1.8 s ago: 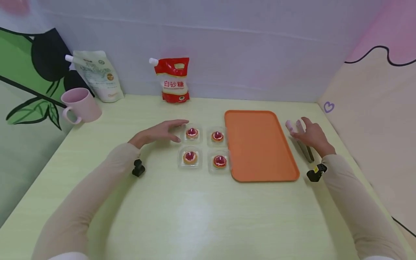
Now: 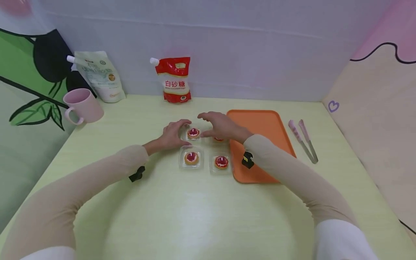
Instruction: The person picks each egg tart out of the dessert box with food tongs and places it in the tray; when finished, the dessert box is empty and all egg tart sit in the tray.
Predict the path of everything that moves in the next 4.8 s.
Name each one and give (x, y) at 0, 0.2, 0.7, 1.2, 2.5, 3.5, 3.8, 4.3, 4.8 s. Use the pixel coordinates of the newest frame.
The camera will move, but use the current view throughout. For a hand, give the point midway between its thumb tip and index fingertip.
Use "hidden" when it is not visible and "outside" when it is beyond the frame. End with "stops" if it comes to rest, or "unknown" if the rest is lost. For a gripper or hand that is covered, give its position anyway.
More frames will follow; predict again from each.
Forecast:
clear plastic dome lid: (193, 133) (193, 133) (194, 133) (194, 132) (193, 131) (193, 131) (194, 131) (193, 130) (197, 122)
right hand: (194, 127) (189, 130) (188, 133) (188, 133) (187, 132) (186, 133) (186, 131) (184, 132) (191, 124)

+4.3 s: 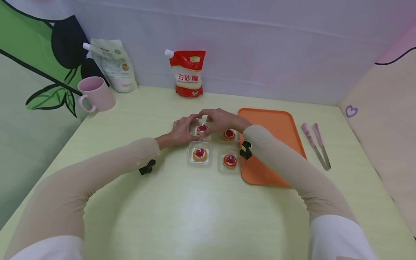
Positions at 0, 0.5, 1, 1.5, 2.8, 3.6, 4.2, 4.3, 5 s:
clear plastic dome lid: (203, 126) (207, 119) (211, 115) (210, 112) (203, 103) (202, 100) (198, 105) stops
left hand: (196, 128) (196, 127) (197, 127) (192, 125) (192, 91) (187, 93) (184, 103) stops
right hand: (194, 127) (201, 120) (206, 115) (204, 111) (201, 90) (202, 95) (198, 103) stops

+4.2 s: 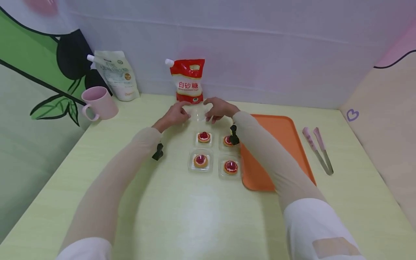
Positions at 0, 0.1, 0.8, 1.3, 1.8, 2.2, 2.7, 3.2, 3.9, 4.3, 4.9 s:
left hand: (185, 110) (185, 111) (185, 112) (183, 109) (190, 111) (214, 126) (222, 137) stops
right hand: (198, 110) (198, 111) (198, 113) (210, 104) (221, 103) (229, 119) (229, 133) (228, 138) stops

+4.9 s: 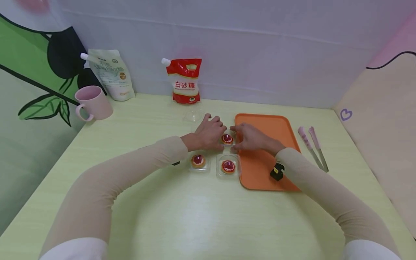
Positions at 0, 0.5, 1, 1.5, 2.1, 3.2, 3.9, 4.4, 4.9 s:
clear plastic dome lid: (228, 138) (227, 137) (228, 137) (230, 133) (237, 128) (227, 106) (228, 107) (228, 111) (229, 114)
left hand: (218, 139) (218, 139) (217, 139) (222, 136) (223, 132) (217, 100) (216, 102) (216, 109) (216, 112)
right hand: (225, 139) (225, 138) (224, 138) (227, 134) (234, 130) (229, 98) (229, 101) (228, 107) (228, 112)

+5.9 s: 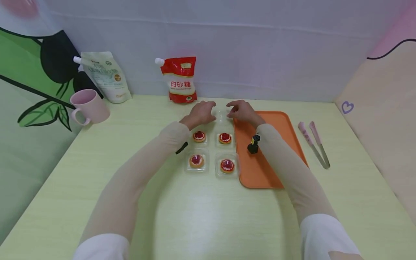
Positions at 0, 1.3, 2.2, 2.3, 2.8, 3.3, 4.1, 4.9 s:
left hand: (210, 112) (199, 114) (184, 153) (185, 155) (186, 160) (189, 160) stops
right hand: (221, 111) (222, 106) (195, 141) (193, 146) (189, 157) (188, 157) (189, 163) (190, 163)

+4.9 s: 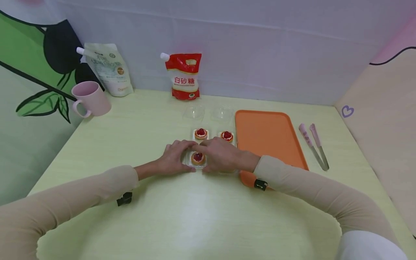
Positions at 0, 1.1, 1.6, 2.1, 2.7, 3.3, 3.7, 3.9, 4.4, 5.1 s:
clear plastic dome lid: (198, 157) (198, 156) (199, 155) (203, 152) (205, 140) (198, 127) (194, 124) (192, 121) (185, 114) (172, 118)
left hand: (191, 157) (191, 157) (191, 156) (190, 157) (191, 157) (182, 128) (186, 113) (185, 111) (173, 108) (160, 114)
right hand: (191, 160) (189, 156) (191, 155) (198, 152) (201, 140) (199, 123) (194, 117) (191, 113) (187, 112) (174, 111)

